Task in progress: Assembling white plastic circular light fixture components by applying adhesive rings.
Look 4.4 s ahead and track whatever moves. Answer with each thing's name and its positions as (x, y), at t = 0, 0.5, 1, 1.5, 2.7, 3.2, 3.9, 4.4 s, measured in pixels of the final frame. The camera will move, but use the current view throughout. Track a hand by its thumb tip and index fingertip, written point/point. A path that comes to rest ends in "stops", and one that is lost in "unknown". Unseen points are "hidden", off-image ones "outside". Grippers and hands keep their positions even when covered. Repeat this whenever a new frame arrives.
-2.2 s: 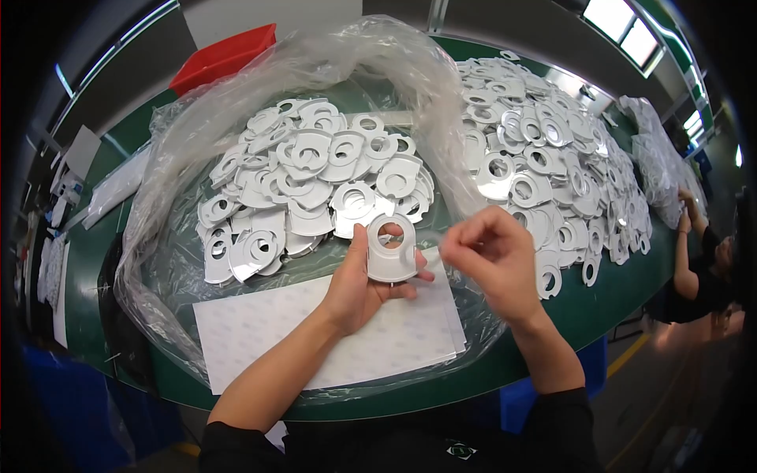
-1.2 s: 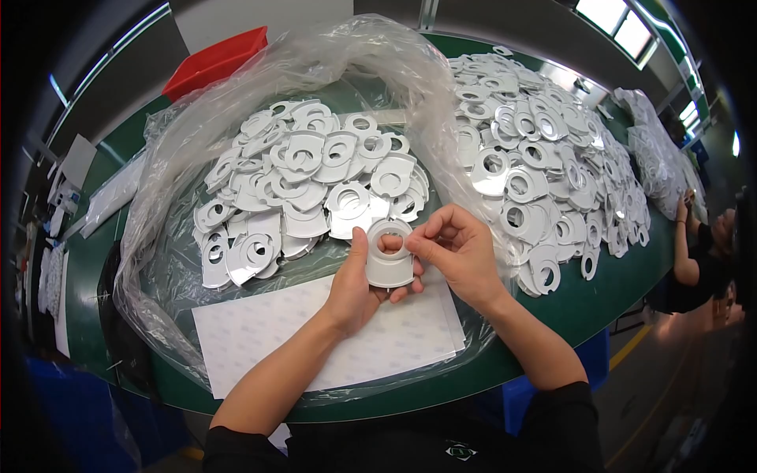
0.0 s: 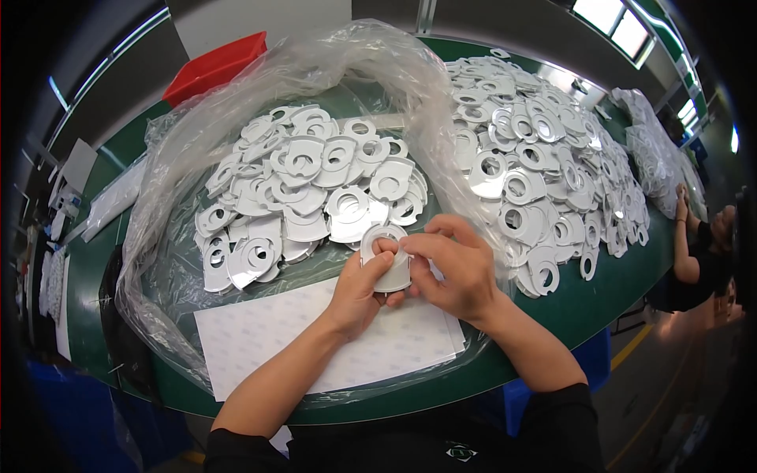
white plastic fixture plate: (386, 260) (396, 265) (403, 273) (402, 264) hidden hidden hidden hidden
white plastic fixture plate: (305, 225) (305, 225) (305, 225) (305, 225) (291, 236) (376, 273) (391, 269) (390, 273)
translucent adhesive ring: (384, 246) (396, 252) (406, 260) (405, 250) hidden hidden hidden hidden
translucent adhesive ring: hidden hidden hidden hidden hidden hidden (433, 258) (389, 257)
left hand: (389, 250)/(403, 251) (400, 258)/(415, 263) (353, 236)/(422, 273) (356, 227)/(423, 258) (308, 229)/(298, 219) (369, 246)/(405, 240) (352, 234)/(412, 252) (352, 239)/(412, 260)
right hand: (421, 257)/(410, 244) (415, 245)/(410, 237) (403, 263)/(434, 255) (426, 239)/(428, 237) (410, 355)/(399, 326) (406, 364)/(404, 346) (455, 265)/(457, 264) (409, 260)/(407, 258)

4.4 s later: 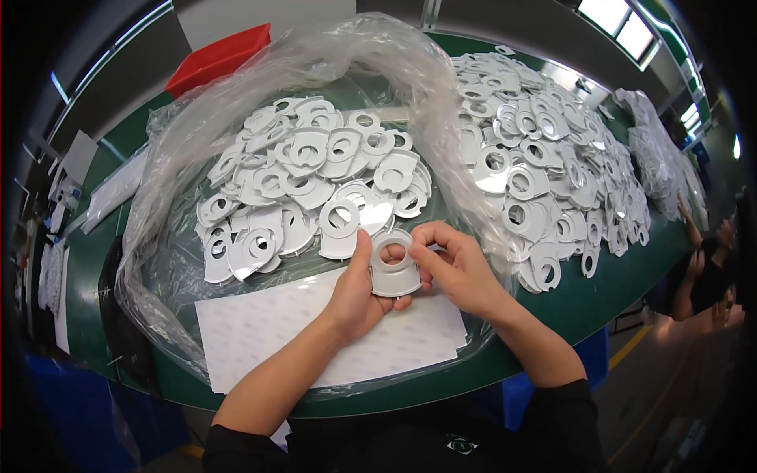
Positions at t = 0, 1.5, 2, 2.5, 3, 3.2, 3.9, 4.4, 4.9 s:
white plastic fixture plate: (394, 265) (395, 265) (400, 269) (405, 277) (419, 239) (574, 117) hidden hidden hidden
white plastic fixture plate: (338, 229) (338, 229) (338, 229) (338, 229) (338, 229) (338, 229) (358, 238) (361, 237) (381, 253)
translucent adhesive ring: (393, 250) (393, 251) (399, 256) (408, 263) (425, 223) hidden hidden hidden hidden
left hand: (356, 230)/(416, 252) (357, 230)/(412, 255) (357, 232)/(422, 259) (360, 230)/(428, 274) (358, 226)/(430, 254) (393, 237)/(379, 215) (337, 217)/(365, 201) (325, 217)/(377, 208) (342, 220)/(399, 233)
right hand: (413, 252)/(411, 250) (412, 254)/(419, 246) (419, 248)/(416, 246) (403, 268)/(444, 255) (449, 225)/(446, 226) (581, 157)/(567, 146) (402, 300)/(399, 271) (406, 314)/(404, 303) (403, 244)/(409, 232)

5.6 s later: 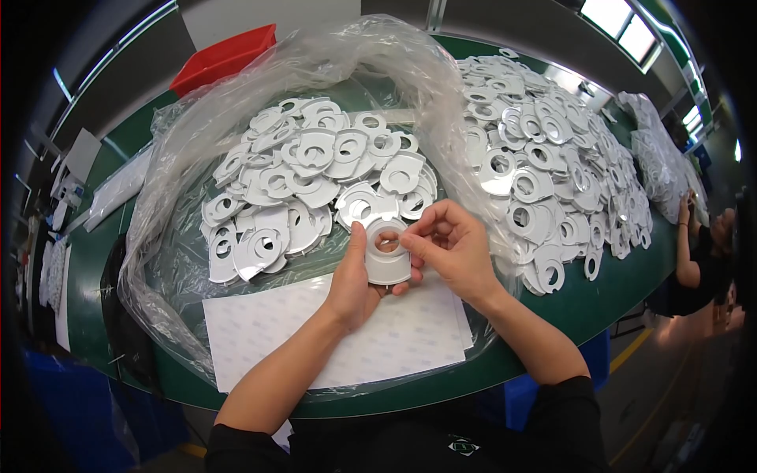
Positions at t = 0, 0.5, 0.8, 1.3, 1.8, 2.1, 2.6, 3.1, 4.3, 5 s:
white plastic fixture plate: (388, 253) (388, 253) (387, 254) (389, 254) (398, 261) (400, 263) (399, 258) hidden hidden hidden
translucent adhesive ring: (387, 239) (385, 240) (385, 240) (387, 241) (396, 248) (403, 249) (402, 244) hidden hidden hidden
left hand: (351, 220)/(408, 238) (386, 229)/(410, 242) (392, 245)/(401, 243) (396, 247)/(407, 239) (399, 241)/(422, 250) (347, 224)/(415, 252) (358, 216)/(421, 244) (294, 208)/(303, 182) (359, 220)/(370, 243) (344, 220)/(404, 227)
right hand: (409, 238)/(417, 229) (408, 240)/(417, 232) (407, 244)/(415, 234) (419, 237)/(416, 218) (414, 236)/(417, 242) (398, 255)/(433, 242) (421, 237)/(427, 233) (532, 159)/(532, 150) (397, 330)/(391, 316) (425, 239)/(431, 225)

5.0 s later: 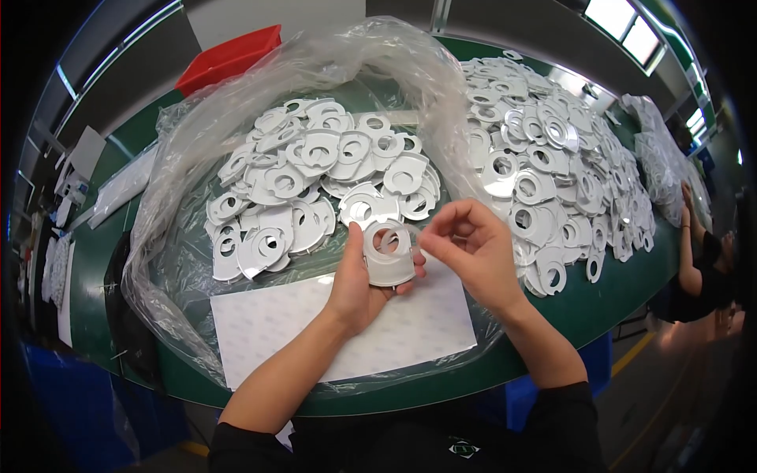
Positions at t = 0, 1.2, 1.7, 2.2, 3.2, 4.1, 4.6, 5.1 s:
white plastic fixture plate: (389, 254) (391, 256) (392, 257) (390, 256) (388, 256) (408, 270) (403, 264) hidden
translucent adhesive ring: (399, 240) (389, 242) (389, 242) (389, 243) (385, 242) (412, 256) (404, 251) hidden
right hand: (427, 240)/(433, 225) (410, 242)/(417, 235) unknown

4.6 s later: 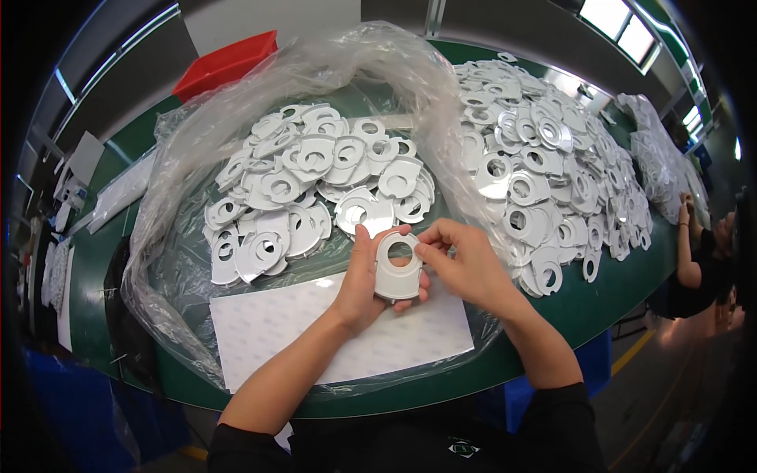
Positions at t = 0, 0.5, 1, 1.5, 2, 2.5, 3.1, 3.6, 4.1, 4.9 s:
white plastic fixture plate: hidden (372, 214) (372, 214) (366, 214) (389, 264) stops
translucent adhesive ring: hidden hidden hidden hidden hidden (403, 233) (386, 248) stops
left hand: (355, 223)/(412, 230) (369, 241)/(368, 215) (357, 235)/(345, 208) (361, 228)/(343, 205) (370, 236)/(411, 235) (353, 227)/(411, 239) (352, 227)/(413, 242) (353, 227)/(412, 245) (391, 255)/(405, 253) (391, 254)/(406, 243)
right hand: (421, 249)/(425, 245) (489, 186)/(488, 173) (398, 352)/(385, 321) (400, 357)/(396, 343) (396, 351)/(401, 343) (427, 235)/(426, 238) (407, 251)/(408, 256) (406, 252)/(408, 256) (405, 253)/(407, 256) (412, 250)/(405, 242)

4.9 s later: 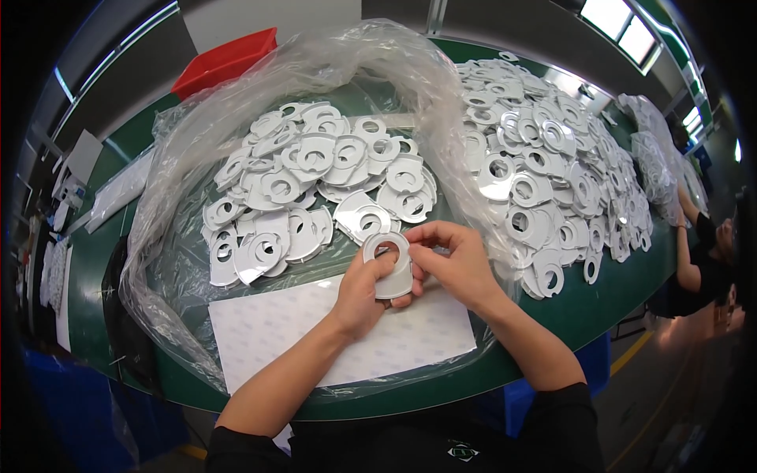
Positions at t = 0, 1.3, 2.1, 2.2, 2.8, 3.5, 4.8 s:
white plastic fixture plate: (389, 266) (396, 272) (394, 273) (395, 273) (408, 261) hidden hidden
white plastic fixture plate: (362, 218) (362, 218) (362, 218) (362, 218) (362, 218) (365, 224) (372, 241)
translucent adhesive ring: (386, 253) (397, 258) (397, 260) (398, 261) (412, 246) hidden hidden
left hand: (392, 255)/(408, 244) (349, 226)/(415, 236) (350, 221)/(421, 242) (350, 221)/(422, 242) (364, 220)/(427, 241) (371, 241)/(375, 199) (334, 219)/(383, 217)
right hand: (414, 251)/(406, 242) (406, 267)/(429, 255) (425, 223)/(419, 245) (428, 219)/(418, 244) (433, 228)/(430, 237) (389, 340)/(376, 306) (414, 321)/(411, 315)

